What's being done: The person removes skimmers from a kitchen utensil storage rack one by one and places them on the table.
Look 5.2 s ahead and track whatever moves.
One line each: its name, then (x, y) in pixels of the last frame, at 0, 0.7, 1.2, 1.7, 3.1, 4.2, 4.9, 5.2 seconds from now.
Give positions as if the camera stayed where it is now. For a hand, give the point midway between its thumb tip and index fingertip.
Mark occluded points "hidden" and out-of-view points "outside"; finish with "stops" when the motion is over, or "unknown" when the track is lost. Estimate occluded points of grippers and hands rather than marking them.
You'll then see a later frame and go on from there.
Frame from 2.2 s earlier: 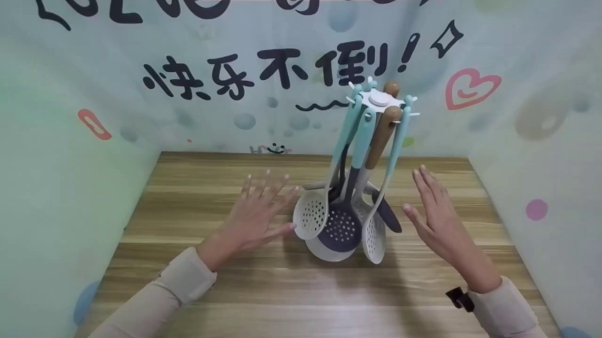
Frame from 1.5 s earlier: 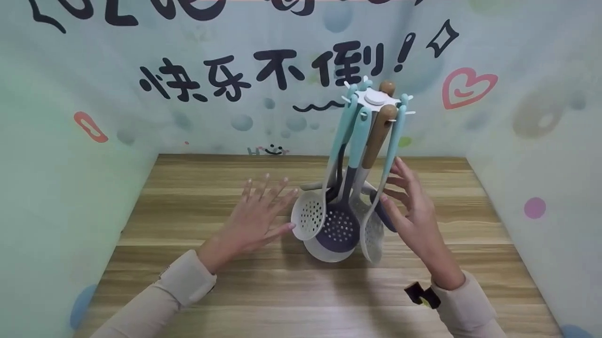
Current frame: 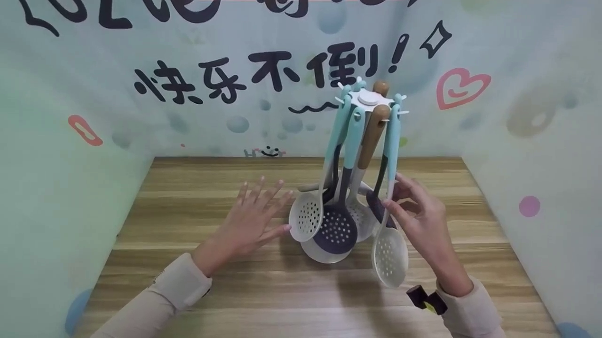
white skimmer with teal handle: (389, 199) (412, 192) (414, 196) (406, 201) (394, 213) (385, 213) stops
right hand: (386, 180) (407, 181) (411, 179) (402, 182) (390, 195) (380, 207) (392, 166) (398, 156)

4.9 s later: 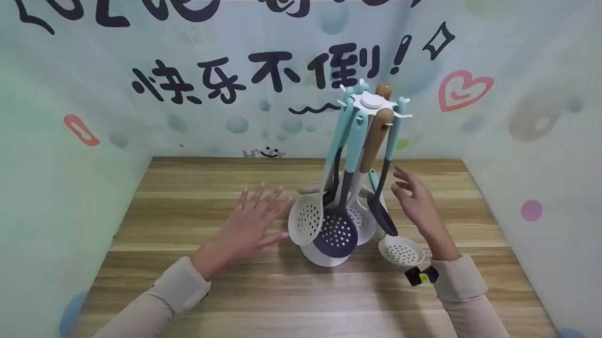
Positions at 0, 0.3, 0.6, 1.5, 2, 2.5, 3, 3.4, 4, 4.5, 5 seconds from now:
white skimmer with wooden handle: (360, 178) (360, 178) (360, 178) (360, 178) (360, 178) (360, 178) (360, 178) (360, 178) (343, 187) stops
dark skimmer with teal handle: (345, 186) (345, 186) (345, 186) (345, 186) (345, 186) (345, 186) (345, 186) (345, 186) (322, 191) (319, 180) (323, 172)
white rotating utensil rack: (349, 176) (349, 176) (349, 176) (348, 176) (348, 177) (346, 177) (345, 186) (344, 195) (346, 176) stops
right hand: (394, 169) (401, 160) (389, 151) (358, 153) (347, 160) (334, 170) unknown

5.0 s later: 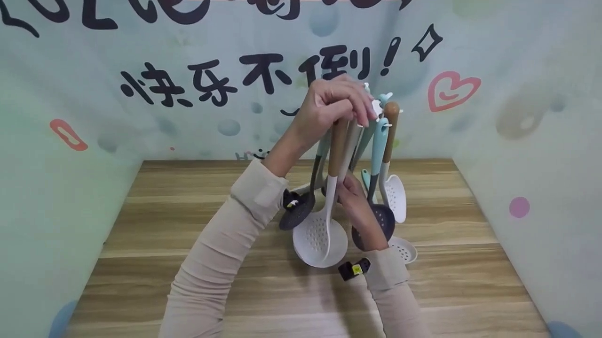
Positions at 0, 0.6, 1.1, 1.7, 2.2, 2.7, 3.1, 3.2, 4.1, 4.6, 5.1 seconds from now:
white skimmer with wooden handle: (332, 187) (334, 189) (336, 186) (335, 186) (336, 186) (336, 187) (329, 187) (329, 187) (290, 201) (272, 203) (274, 203)
left hand: (358, 106) (350, 113) (333, 157) (337, 164) (337, 166) (336, 166) (328, 166) (327, 166) (290, 177) (270, 177) (273, 173)

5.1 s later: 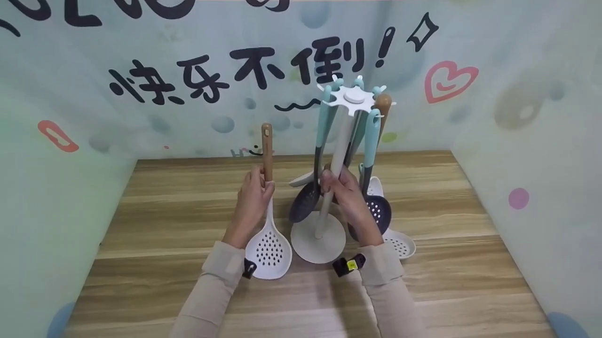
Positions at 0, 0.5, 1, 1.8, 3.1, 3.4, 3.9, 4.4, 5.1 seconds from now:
white skimmer with wooden handle: (269, 201) (268, 208) (268, 212) (269, 217) (266, 230) stops
left hand: (268, 170) (266, 174) (264, 177) (271, 197) (291, 152) (302, 134) (313, 126) (317, 134) (319, 140)

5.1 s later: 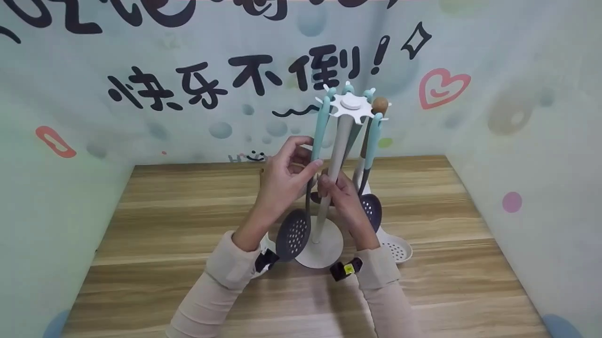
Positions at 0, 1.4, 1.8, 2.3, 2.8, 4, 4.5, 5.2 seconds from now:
dark skimmer with teal handle: (310, 178) (304, 178) (289, 171) (264, 174) (240, 188) (223, 216) (227, 220) (230, 225)
left hand: (317, 145) (308, 141) (291, 135) (265, 139) (242, 149) (221, 175) (230, 184) (234, 191)

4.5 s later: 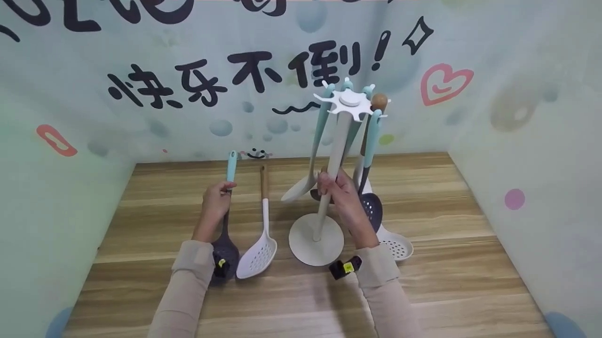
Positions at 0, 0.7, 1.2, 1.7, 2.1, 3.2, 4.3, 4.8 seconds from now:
white rotating utensil rack: (333, 170) (333, 170) (334, 170) (334, 170) (333, 171) (334, 170) (341, 150) (343, 135)
left hand: (230, 182) (235, 188) (235, 197) (235, 190) (244, 147) (330, 114) (343, 129) (369, 147)

